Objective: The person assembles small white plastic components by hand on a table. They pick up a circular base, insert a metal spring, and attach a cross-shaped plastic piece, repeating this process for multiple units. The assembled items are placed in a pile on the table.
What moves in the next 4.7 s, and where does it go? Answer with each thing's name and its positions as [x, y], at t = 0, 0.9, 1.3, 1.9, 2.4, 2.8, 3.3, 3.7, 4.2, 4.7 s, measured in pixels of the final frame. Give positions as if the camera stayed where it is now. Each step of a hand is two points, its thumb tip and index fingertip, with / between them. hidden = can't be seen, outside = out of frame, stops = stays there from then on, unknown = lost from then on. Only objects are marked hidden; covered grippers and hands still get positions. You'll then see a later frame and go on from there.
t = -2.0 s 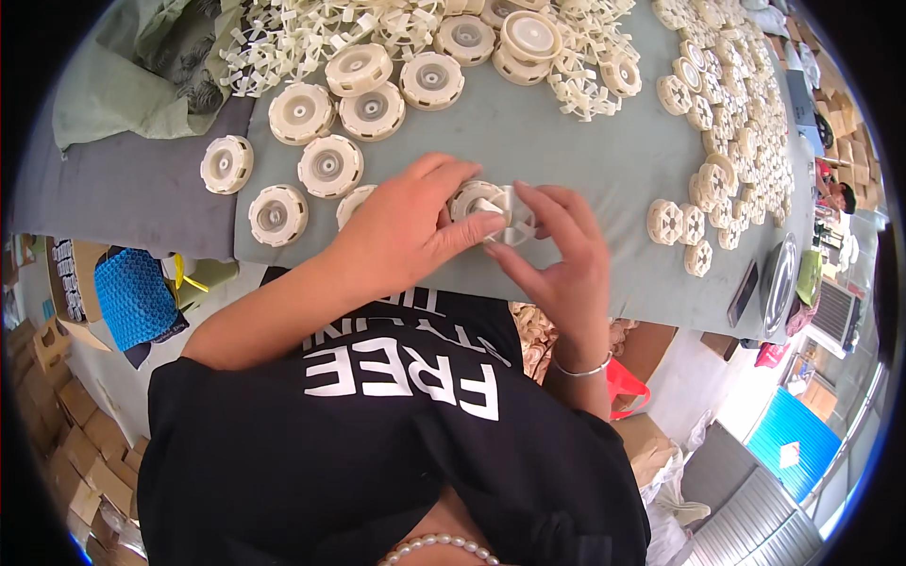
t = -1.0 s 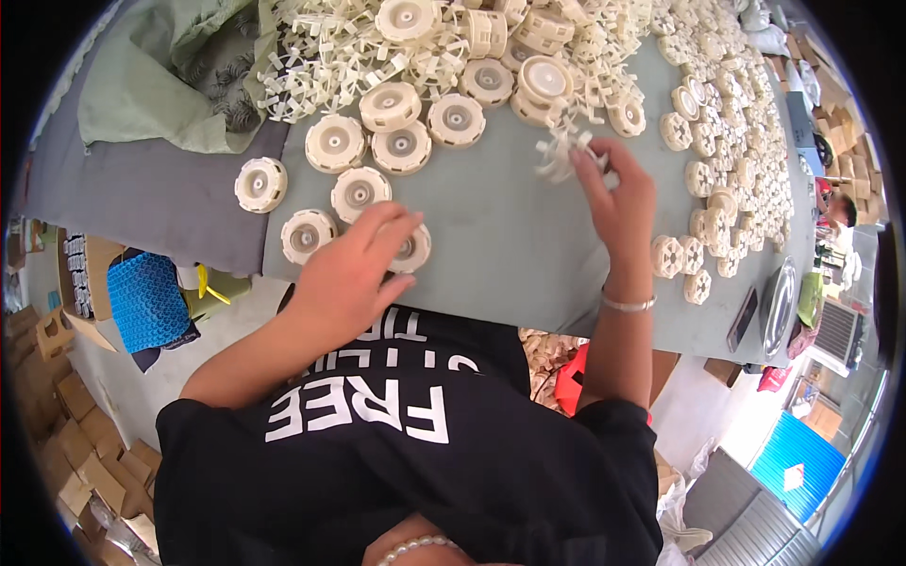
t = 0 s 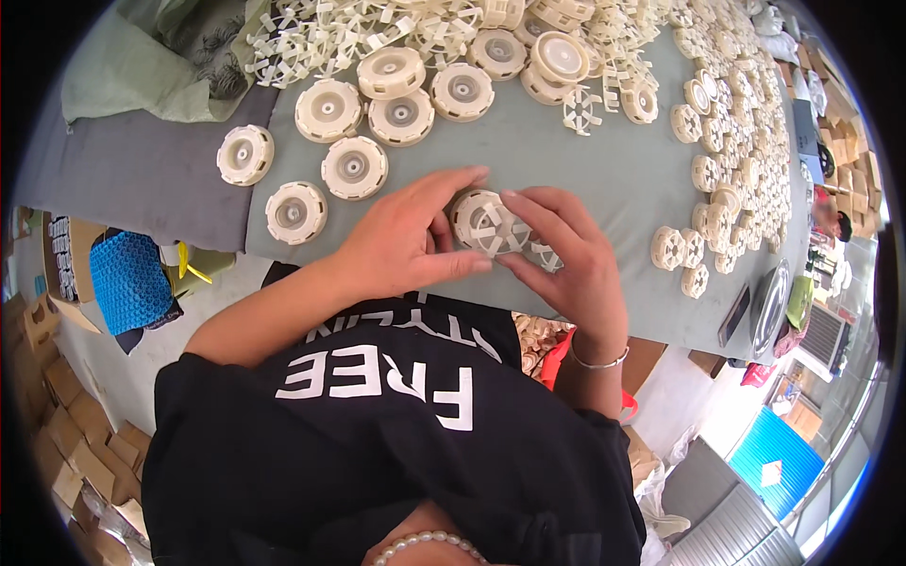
round white plastic base: [478, 219] [706, 180] stops
white spoked plastic piece: [500, 228] [708, 180] [714, 177] stops
white spoked plastic piece: [545, 250] [545, 250] [565, 230] [565, 208] [511, 199] [663, 183] hidden hidden hidden hidden
round white plastic base: [462, 91] [467, 91] [512, 204] [512, 206] [506, 200] [656, 184] hidden hidden hidden hidden
round white plastic base: [498, 54] [498, 54] [498, 54] [498, 54] [498, 54] [498, 54] [498, 54] [498, 54] [512, 111] [524, 176]
white spoked plastic piece: [582, 109] [582, 109] [582, 109] [582, 109] [582, 109] [582, 109] [582, 109] [592, 142] [616, 209] [595, 240]
round white plastic base: [561, 57] [561, 57] [561, 57] [561, 57] [561, 57] [561, 57] [529, 161] [514, 160] stops
left hand: [469, 257]/[481, 173] [452, 140]/[471, 81] [488, 243]/[513, 178] [501, 217]/[518, 181] [488, 210]/[508, 165] [476, 221]/[494, 166] [414, 187]/[425, 156] [517, 108]/[541, 82] [482, 63]/[510, 50] [483, 186]/[532, 146]
right hand: [508, 256]/[509, 199] [635, 230]/[671, 200] [551, 258]/[576, 207] [555, 243]/[577, 187] [518, 237]/[520, 183] [652, 205]/[677, 171] [531, 140]/[536, 120] [579, 141]/[594, 118] [603, 212]/[628, 186] [585, 262]/[609, 221]

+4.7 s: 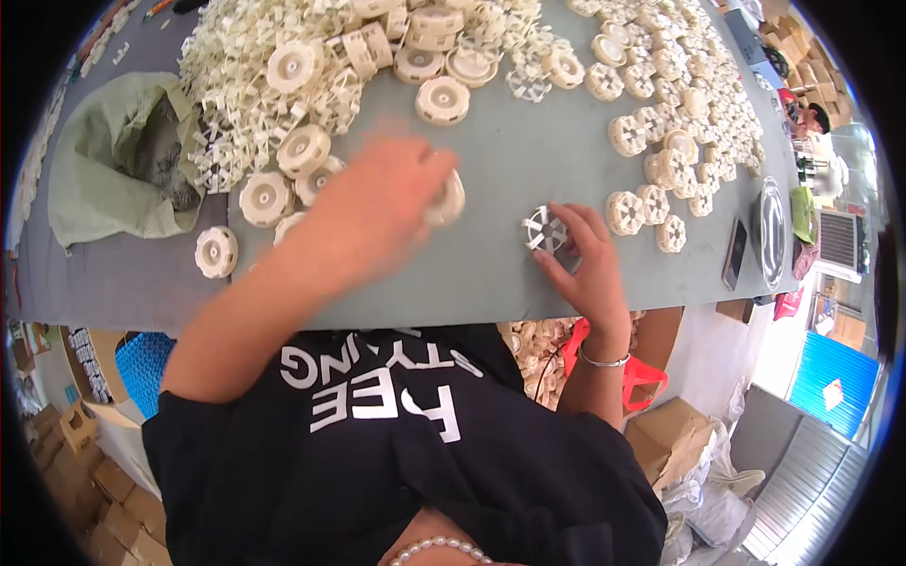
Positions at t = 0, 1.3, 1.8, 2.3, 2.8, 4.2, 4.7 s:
round white plastic base: [442, 198] [606, 175] hidden hidden hidden hidden hidden
white spoked plastic piece: [545, 231] [609, 174] hidden hidden hidden hidden hidden
round white plastic base: [260, 288] [260, 288] [295, 290] [418, 281] [415, 280] hidden hidden
white spoked plastic piece: hidden hidden [548, 146] [555, 220] [568, 242] hidden hidden
round white plastic base: [293, 232] [293, 232] [293, 232] [293, 232] [293, 232] [371, 227] [415, 267]
white spoked plastic piece: hidden hidden hidden hidden hidden [541, 145] [541, 189]
round white plastic base: [563, 67] [563, 67] [563, 67] [563, 67] [563, 67] [563, 67] [497, 164]
left hand: [411, 220]/[442, 169] [353, 293]/[337, 254] [321, 312]/[285, 267] [424, 312]/[427, 249] [418, 306]/[422, 245] [393, 258]/[374, 198] [429, 300]/[440, 242]
right hand: [543, 256]/[552, 208] [598, 181]/[617, 144] [527, 148]/[533, 125] [536, 215]/[542, 179] [560, 267]/[573, 215] [557, 171]/[557, 146] [562, 183]/[557, 161]

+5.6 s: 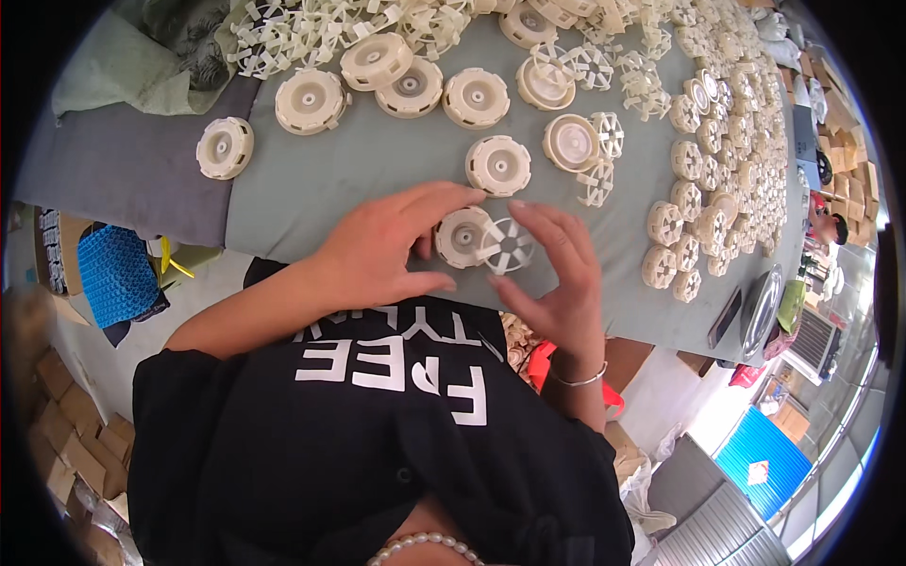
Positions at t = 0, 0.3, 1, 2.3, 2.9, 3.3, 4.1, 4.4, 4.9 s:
round white plastic base: [464, 236] [465, 236] [700, 203] hidden hidden hidden hidden hidden hidden
white spoked plastic piece: [505, 245] [470, 243] [701, 203] hidden hidden hidden hidden hidden hidden
round white plastic base: [409, 86] [409, 86] [409, 86] [405, 225] [393, 217] [401, 218] hidden hidden hidden
white spoked plastic piece: [596, 181] [596, 181] [596, 181] [546, 240] [415, 231] [405, 218] hidden hidden hidden
left hand: [449, 283]/[476, 200] [456, 267]/[468, 191] [276, 182]/[269, 153] [409, 260]/[425, 197] [396, 240]/[408, 183] [395, 225]/[411, 172] [650, 229]/[698, 154] [719, 163]/[740, 143] [614, 4]/outside
right hand: [507, 275]/[516, 205] [484, 278]/[476, 210] [646, 224]/[694, 203] [551, 269]/[569, 217] [445, 265]/[444, 199] [422, 252]/[425, 191] [653, 237]/[724, 250] [723, 209]/[762, 231] [644, 84]/[653, 64]

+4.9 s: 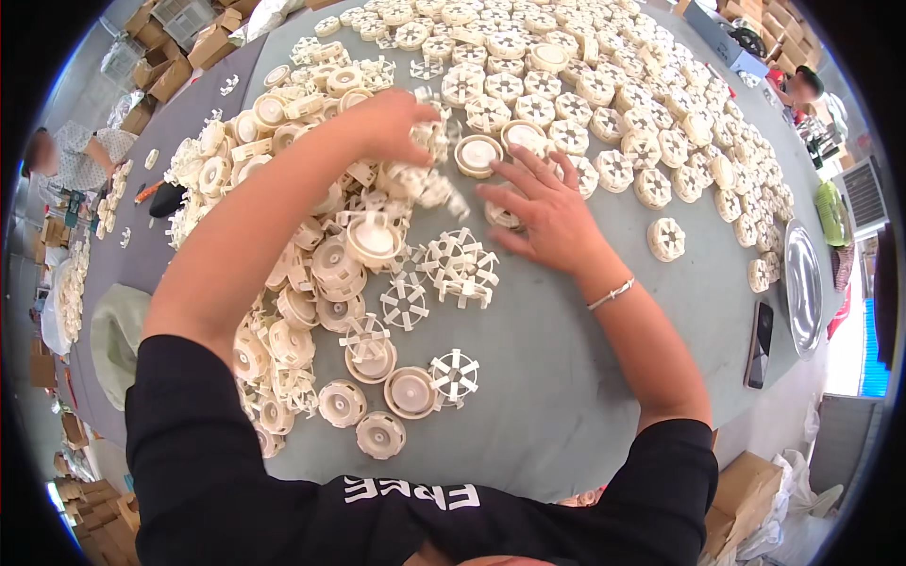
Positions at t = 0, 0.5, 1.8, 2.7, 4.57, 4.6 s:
round white plastic base: [341, 403] [341, 403] [341, 403] [341, 403] [398, 487] [395, 499]
bunch of metal springs: hidden hidden hidden [150, 384] [316, 439] [316, 439]
round white plastic base: hidden hidden hidden [353, 302] [526, 393] [522, 409]
left hand: [421, 165]/[430, 122] [295, 183]/[283, 144] [191, 310]/[182, 303] [123, 374]/[136, 364] [408, 482]/[417, 452] [404, 510]/[414, 485]
right hand: [497, 225]/[490, 195] [450, 116]/[441, 103] [435, 387]/[424, 356] [368, 320]/[356, 282] [516, 412]/[532, 363] [522, 433]/[535, 388]

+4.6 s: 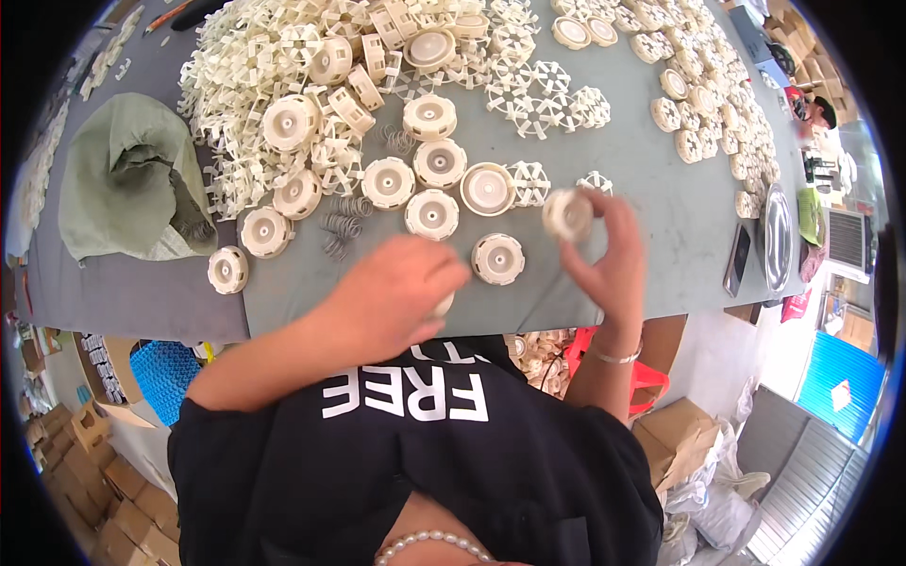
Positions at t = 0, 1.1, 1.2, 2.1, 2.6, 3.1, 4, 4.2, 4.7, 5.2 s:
round white plastic base: [435, 297] [412, 290] stops
bunch of metal springs: [344, 222] [324, 212] [323, 211] [311, 218] [305, 223] stops
round white plastic base: [568, 214] hidden hidden [545, 252] stops
round white plastic base: [571, 33] [571, 33] [571, 33] [571, 33] [571, 33] [571, 33] [542, 74] [537, 99] [525, 115] [525, 115]
round white plastic base: [602, 31] [602, 31] [602, 31] [602, 31] [602, 31] [598, 34] [569, 67] [569, 108] [564, 133] [568, 125]
left hand: [434, 323]/[458, 280] [354, 230]/[347, 201] [345, 227]/[338, 198] [414, 104]/[419, 81] [450, 181]/[455, 146] [477, 111]/[486, 84] [539, 80]/[545, 43] [521, 127]/[546, 102] [500, 326]/[536, 304] [422, 233]/[458, 218]
right hand: [563, 241]/[582, 195] [423, 151]/[409, 133] [408, 145]/[389, 131] [466, 58]/[483, 43] [558, 72]/[570, 80] [584, 48]/[592, 51] [560, 51]/[578, 39] [566, 106]/[577, 93] [654, 210]/[659, 199] [567, 133]/[577, 116]

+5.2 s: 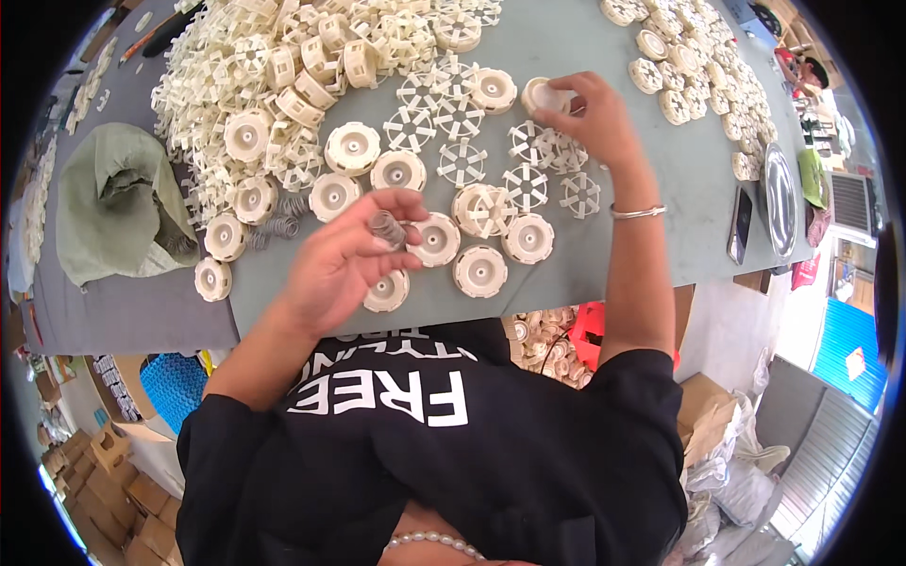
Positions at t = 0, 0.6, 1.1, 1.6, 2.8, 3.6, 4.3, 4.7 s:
coiled metal spring: [385, 226] [426, 241] [466, 297] [453, 291] [438, 242] [435, 230] hidden hidden
coiled metal spring: [392, 233] [428, 245] [480, 297] [580, 257] hidden hidden hidden hidden
white spoked plastic piece: [490, 211] [490, 211] [490, 211] [490, 211] [551, 206] hidden hidden hidden
white spoked plastic piece: hidden hidden hidden hidden hidden hidden [575, 161] [537, 241]
left hand: [388, 221]/[425, 203] [434, 271]/[458, 200] [453, 305]/[466, 299] [454, 316]/[458, 281] [434, 261]/[442, 230] [440, 226]/[449, 193] [506, 269]/[515, 237] [484, 291]/[515, 264]
right hand: [544, 107]/[554, 88] [534, 176]/[530, 151] [474, 310]/[482, 281] [582, 263]/[587, 240] [537, 220]/[552, 169] [494, 223]/[494, 197] [579, 193]/[587, 139] [543, 273]/[545, 218]

